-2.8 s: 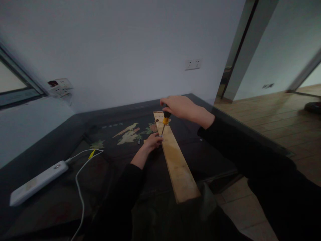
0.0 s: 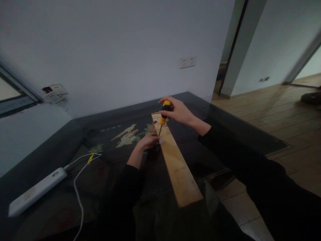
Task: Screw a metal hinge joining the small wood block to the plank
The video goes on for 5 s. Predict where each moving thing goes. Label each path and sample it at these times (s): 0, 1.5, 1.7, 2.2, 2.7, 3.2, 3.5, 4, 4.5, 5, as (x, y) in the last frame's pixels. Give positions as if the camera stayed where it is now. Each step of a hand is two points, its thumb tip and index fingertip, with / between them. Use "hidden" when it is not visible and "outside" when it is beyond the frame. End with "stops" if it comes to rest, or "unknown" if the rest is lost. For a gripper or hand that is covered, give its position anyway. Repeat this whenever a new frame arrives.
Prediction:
yellow and black screwdriver: (164, 119) (172, 125) (172, 125) (174, 125) (177, 127) stops
small metal screw: hidden hidden hidden (142, 137) (147, 138) (150, 137) (149, 136) (157, 134) (159, 136) (159, 136)
left hand: (161, 139)/(162, 137) (134, 146)/(134, 147) (132, 145)/(132, 146) (143, 138)/(141, 139) (149, 138)/(146, 138) (151, 137)/(148, 136) (150, 133)/(148, 133) (157, 135)/(154, 131) (159, 135)/(159, 136) (161, 136)/(160, 140)
right hand: (160, 113)/(159, 104) (176, 128)/(177, 125) (177, 126)/(177, 125) (176, 128)/(175, 127) (179, 131)/(176, 130) (176, 129)/(176, 128) (175, 125)/(174, 125) (158, 135)/(157, 134) stops

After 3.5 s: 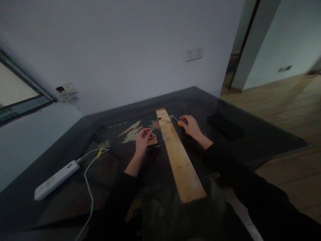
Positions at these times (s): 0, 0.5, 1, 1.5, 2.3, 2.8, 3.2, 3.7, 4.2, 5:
small metal screw: (152, 133) (161, 131) (162, 132) (163, 133) (164, 137) (164, 137) (164, 137) (164, 138) (165, 138) hidden
left hand: (153, 130)/(151, 129) (160, 131)/(158, 127) (163, 131)/(162, 132) (164, 132)/(164, 136) (164, 136)/(162, 142) (163, 136)/(162, 142) (163, 137)/(163, 142) (163, 137)/(163, 142) (163, 138)/(163, 142) (172, 121)/(174, 121)
right hand: (179, 122)/(178, 121) (161, 132)/(161, 130) (162, 131)/(164, 131) (161, 132)/(163, 131) (164, 135)/(165, 137) (164, 137)/(164, 136) stops

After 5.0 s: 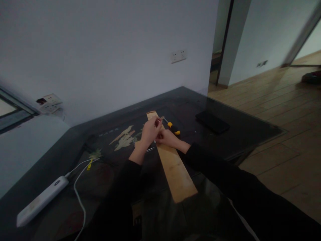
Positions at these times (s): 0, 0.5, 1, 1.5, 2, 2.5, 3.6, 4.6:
yellow and black screwdriver: (171, 125) (173, 129) (161, 103) (132, 115) (134, 122) (136, 124) (137, 124) (147, 118)
left hand: (160, 123)/(162, 124) (170, 127)/(175, 126) (165, 106)/(164, 99) (130, 110)/(127, 109) (131, 118)/(126, 114) (134, 119)/(129, 115) (135, 119)/(127, 114) (150, 116)/(138, 104)

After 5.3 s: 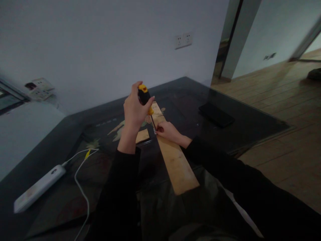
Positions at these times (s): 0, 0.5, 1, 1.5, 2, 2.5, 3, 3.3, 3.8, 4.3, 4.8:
left hand: (152, 99)/(143, 84) (152, 99)/(147, 83) (149, 97)/(148, 86) (152, 98)/(150, 87) (151, 98)/(151, 88) (149, 98)/(149, 88) (150, 98)/(152, 90) (148, 98)/(152, 88) (150, 100)/(151, 88) (150, 101)/(151, 90) (147, 102)/(154, 92)

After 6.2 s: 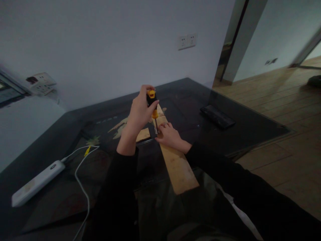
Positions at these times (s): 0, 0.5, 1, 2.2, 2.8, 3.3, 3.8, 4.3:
left hand: (155, 103)/(156, 90) (151, 101)/(154, 92) (152, 101)/(154, 89) (150, 96)/(152, 92) (151, 97)/(151, 93) (150, 98)/(153, 92) (150, 99)/(151, 92) (151, 100)/(152, 92)
right hand: (156, 138)/(157, 130) (156, 138)/(157, 131) (156, 138)/(157, 130) (156, 138)/(157, 131) (156, 139)/(157, 130) (156, 139)/(157, 130) (157, 133)/(157, 128) (158, 132)/(158, 123)

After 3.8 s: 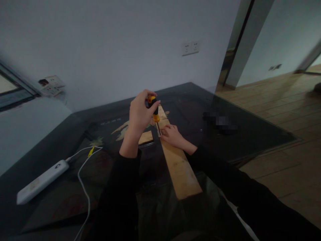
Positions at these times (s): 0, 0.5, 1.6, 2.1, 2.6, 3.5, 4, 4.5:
yellow and black screwdriver: (156, 116) (156, 117) (153, 104) (162, 121) (173, 119) (177, 124) stops
small metal screw: hidden hidden hidden hidden hidden (149, 128) (158, 131) (159, 132)
left hand: (155, 103)/(156, 96) (156, 104)/(158, 96) (157, 102)/(158, 90) (171, 140)/(181, 138) (138, 125)/(140, 123) (147, 129)/(148, 130) (158, 131)/(157, 132) (158, 131)/(157, 133)
right hand: (160, 136)/(160, 131) (161, 135)/(162, 126) (164, 124)/(161, 120) (163, 122)/(163, 126) (172, 123)/(173, 123) (177, 128)/(180, 125) (176, 126)/(179, 122) (176, 125)/(179, 123)

